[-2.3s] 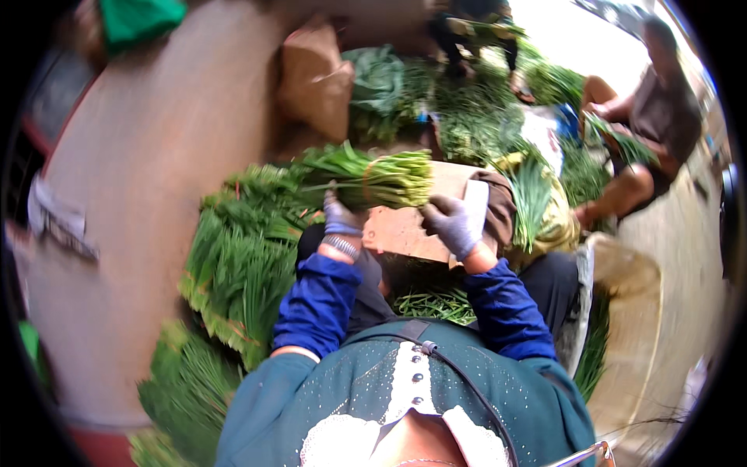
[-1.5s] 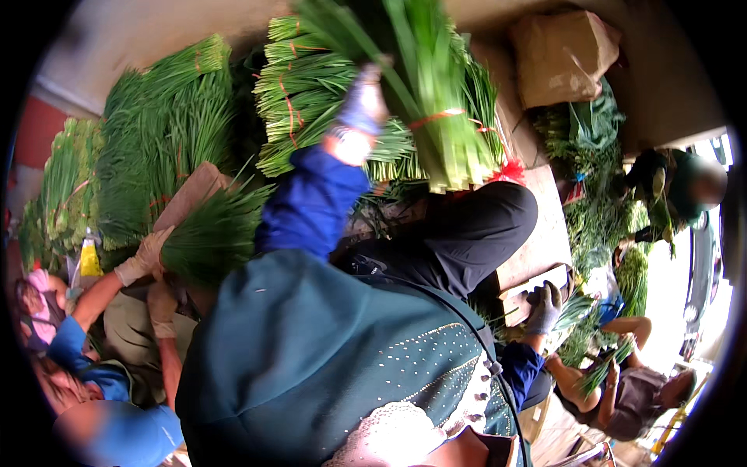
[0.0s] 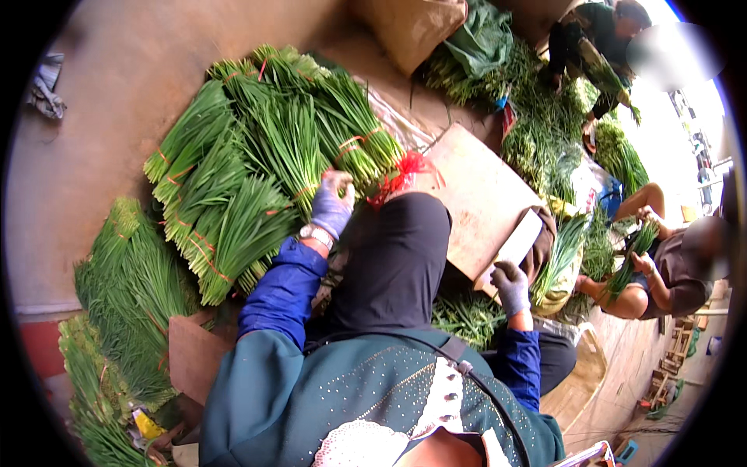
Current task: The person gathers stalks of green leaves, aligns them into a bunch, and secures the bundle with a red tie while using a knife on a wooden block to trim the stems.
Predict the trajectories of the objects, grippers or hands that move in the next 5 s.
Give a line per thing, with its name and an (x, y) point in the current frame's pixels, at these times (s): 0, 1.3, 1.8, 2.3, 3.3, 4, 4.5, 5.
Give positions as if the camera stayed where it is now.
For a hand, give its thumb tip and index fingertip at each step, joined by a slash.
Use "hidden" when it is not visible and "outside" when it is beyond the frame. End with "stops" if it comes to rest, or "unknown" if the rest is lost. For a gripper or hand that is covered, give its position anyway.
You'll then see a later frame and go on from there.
bunch of red ties: (406, 170) (407, 175) (400, 179) (391, 186) (399, 169) stops
single red tie: hidden hidden hidden hidden (325, 113) (565, 199) (533, 233) (503, 241)
left hand: (349, 187)/(347, 178) (390, 191)/(393, 186) (384, 199)/(381, 198) (368, 227)/(366, 227) (319, 148)/(321, 148) (527, 176)/(531, 166) (488, 229)/(486, 232) (484, 239)/(481, 240)
right hand: (494, 270)/(493, 265) (480, 269)/(477, 264) (474, 222)/(476, 210) (411, 168)/(410, 167) (481, 210)/(476, 200) (518, 226)/(507, 225) (513, 240)/(505, 238) (499, 237)/(493, 237)

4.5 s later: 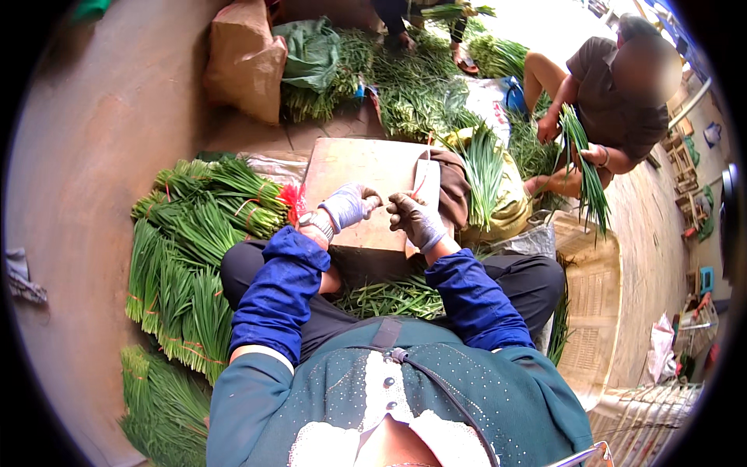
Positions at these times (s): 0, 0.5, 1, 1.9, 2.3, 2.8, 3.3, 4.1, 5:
single red tie: (420, 177) (412, 204) (404, 203) (380, 210) (361, 211) stops
small loose bunch of green stalks: (483, 175) (483, 175) (483, 175) (483, 175) (482, 167) (496, 176) (450, 148) (429, 144) (373, 118)
left hand: (374, 201)/(377, 205) (390, 211)/(392, 213) (369, 203)/(368, 203) (365, 209)/(357, 201) (363, 199)/(357, 171) (422, 223)/(425, 217) (467, 225)/(461, 186) (440, 191)/(442, 173) (321, 147)/(310, 133)
right hand: (398, 196)/(392, 199) (399, 202)/(396, 204) (406, 235)/(426, 227) (432, 221)/(446, 215) (463, 211)/(494, 193) (496, 208)/(496, 207) (437, 236)/(467, 200) (441, 199)/(444, 174) (363, 184)/(368, 181)

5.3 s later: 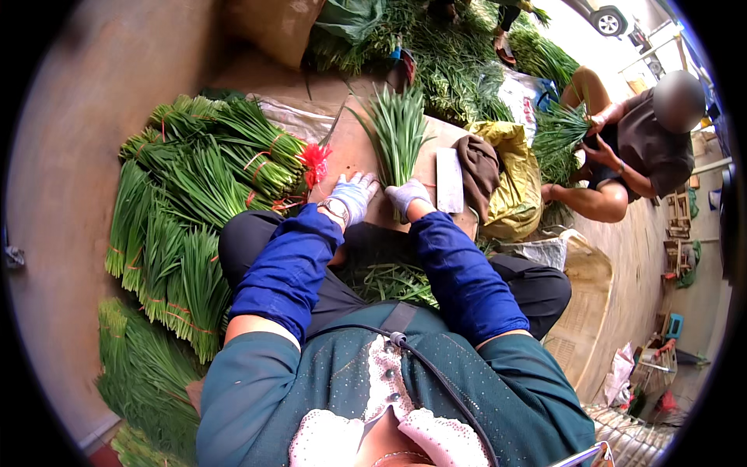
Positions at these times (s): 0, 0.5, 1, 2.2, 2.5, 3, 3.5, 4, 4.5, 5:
large loose bunch of green stalks: hidden hidden hidden (567, 344) (567, 344) (567, 344) (569, 335) (575, 346) (571, 348) (600, 365)
left hand: (364, 202)/(377, 181) (370, 191)/(368, 185) (554, 264)/(564, 264) (579, 337)/(578, 335) (576, 351)/(572, 350) (567, 366)/(564, 366) (564, 372)/(560, 371) (558, 374)/(555, 373) (564, 361)/(561, 360) (550, 353)/(535, 346)
right hand: (392, 191)/(412, 188) (390, 200)/(417, 186) (583, 323)/(584, 315) (505, 370)/(512, 370) (511, 376)/(508, 375) (506, 372)/(528, 369) (506, 369)/(521, 368) (512, 369)/(515, 369) (504, 369)/(517, 370) (536, 368)/(532, 366)

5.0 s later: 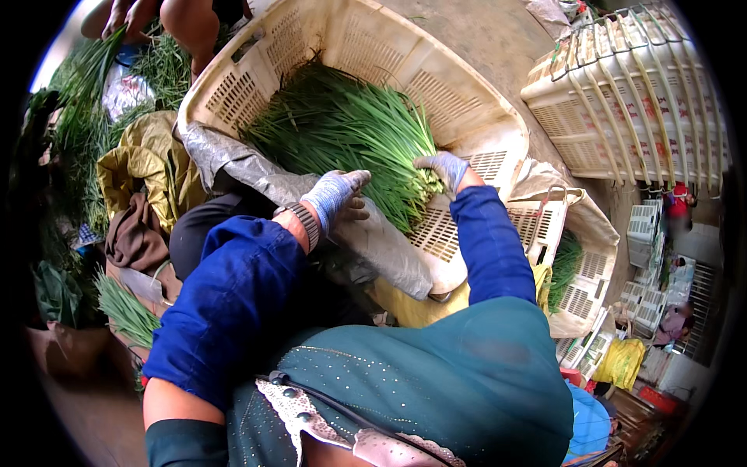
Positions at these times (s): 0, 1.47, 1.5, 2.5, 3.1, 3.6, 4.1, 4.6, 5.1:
large loose bunch of green stalks: (388, 138) hidden hidden (80, 296) (68, 258) (99, 331) (116, 371) (147, 344) (138, 355)
left hand: (368, 169)/(359, 176) (117, 249)/(35, 227) (118, 260)/(42, 252) (142, 279)/(105, 263) (134, 293)/(106, 279) (122, 334)/(108, 320) (120, 380)/(114, 366) (116, 412)/(110, 408) (119, 392)/(114, 388)
right hand: (413, 162)/(410, 163) (97, 276)/(63, 208) (96, 284)/(61, 232) (122, 319)/(102, 295) (106, 264)/(100, 250) (144, 348)/(134, 339) (170, 371)/(141, 351) (137, 309)/(140, 287) (144, 330)/(124, 304)

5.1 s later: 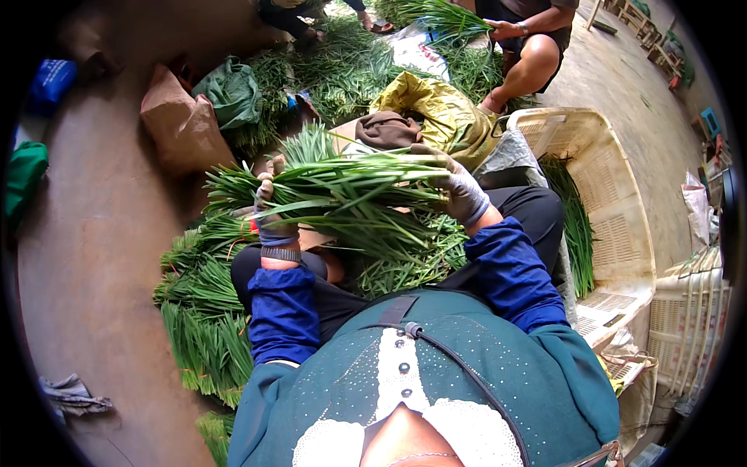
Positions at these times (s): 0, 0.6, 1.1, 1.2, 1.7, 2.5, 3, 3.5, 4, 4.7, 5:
large loose bunch of green stalks: (336, 190) (328, 197) (304, 210) (304, 211) (310, 219) (303, 218) (310, 215) (308, 215) (301, 214) (302, 197) (301, 199)
left hand: (265, 184)/(265, 178) (256, 190)/(256, 186) (225, 209)/(224, 204) (227, 209)/(227, 204) (246, 211)/(244, 203) (232, 212)/(231, 206) (239, 208)/(239, 201) (240, 208)/(240, 202) (230, 210)/(227, 204) (229, 202)/(227, 200) (227, 203)/(226, 203)
right hand: (433, 176)/(414, 151) (434, 176)/(422, 148) (427, 224)/(418, 213) (430, 195)/(421, 182) (396, 197)/(393, 196) (415, 175)/(409, 180) (405, 177)/(401, 182) (427, 166)/(423, 173) (403, 190)/(402, 189) (399, 188)/(395, 162) (429, 192)/(433, 186)

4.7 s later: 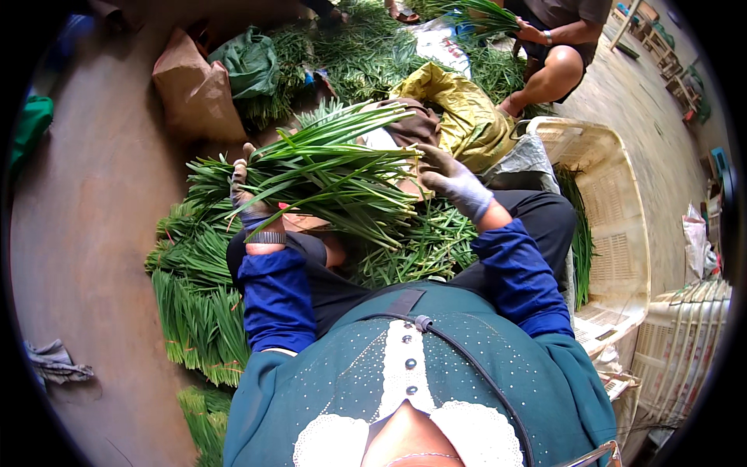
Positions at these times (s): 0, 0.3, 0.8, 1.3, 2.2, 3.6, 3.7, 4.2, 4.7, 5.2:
left hand: (240, 169)/(237, 167) (237, 170)/(236, 170) (239, 165)/(242, 162) (239, 165)/(241, 161) (248, 163)/(249, 160) (213, 178)/(213, 171) (216, 177)/(217, 171) (223, 171)/(224, 168) (232, 165)/(236, 149) (237, 161)/(238, 146)
right hand: (420, 175)/(418, 149) (446, 184)/(450, 179) (411, 180)/(391, 160) (403, 169)/(391, 164) (377, 211)/(364, 195) (418, 214)/(414, 193) (409, 192)/(402, 174) (441, 174)/(438, 178) (423, 172)/(391, 165) (409, 180)/(396, 175)

